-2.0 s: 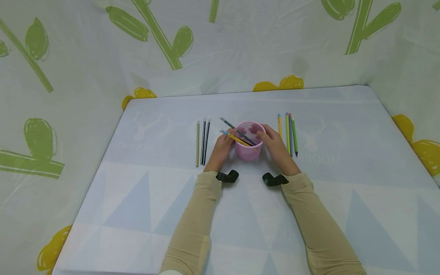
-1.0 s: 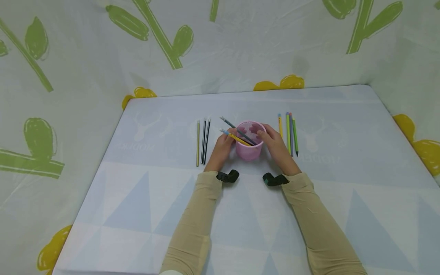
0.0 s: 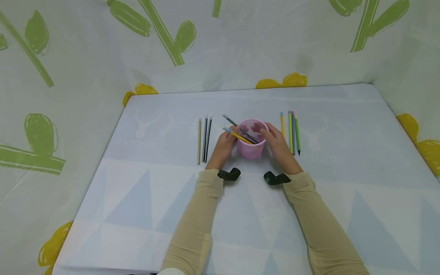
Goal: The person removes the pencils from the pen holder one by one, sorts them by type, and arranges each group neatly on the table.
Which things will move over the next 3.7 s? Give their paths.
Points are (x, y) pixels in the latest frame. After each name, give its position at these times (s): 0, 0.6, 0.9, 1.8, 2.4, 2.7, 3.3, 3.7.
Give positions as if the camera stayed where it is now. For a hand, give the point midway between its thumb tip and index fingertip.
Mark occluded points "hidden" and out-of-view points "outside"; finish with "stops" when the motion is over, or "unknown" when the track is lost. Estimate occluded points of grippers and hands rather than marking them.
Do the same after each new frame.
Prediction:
left hand: (238, 126) (238, 126) (238, 126) (238, 126) (238, 127) (238, 132) (248, 132) (253, 135)

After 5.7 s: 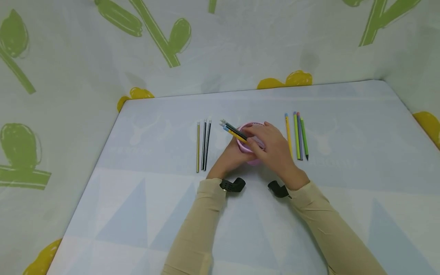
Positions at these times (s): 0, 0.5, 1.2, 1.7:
right hand: (246, 135) (243, 144) stops

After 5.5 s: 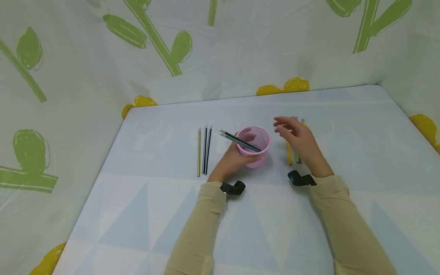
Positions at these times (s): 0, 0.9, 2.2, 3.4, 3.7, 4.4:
teal pencil with white eraser: (239, 141) (239, 142) (205, 133) (221, 140) stops
left hand: (255, 144) (244, 134) (198, 121) (224, 140) (224, 142) (224, 145)
right hand: (276, 123) (253, 138) stops

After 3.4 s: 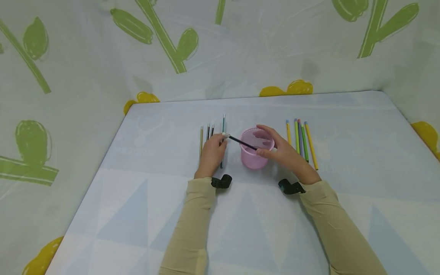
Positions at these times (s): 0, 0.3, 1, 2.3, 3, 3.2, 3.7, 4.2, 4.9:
teal pencil with white eraser: (223, 139) (225, 142) (226, 140) (227, 130) stops
left hand: (226, 139) (226, 142) (226, 144) (239, 136) (240, 139) (240, 139) (240, 141) stops

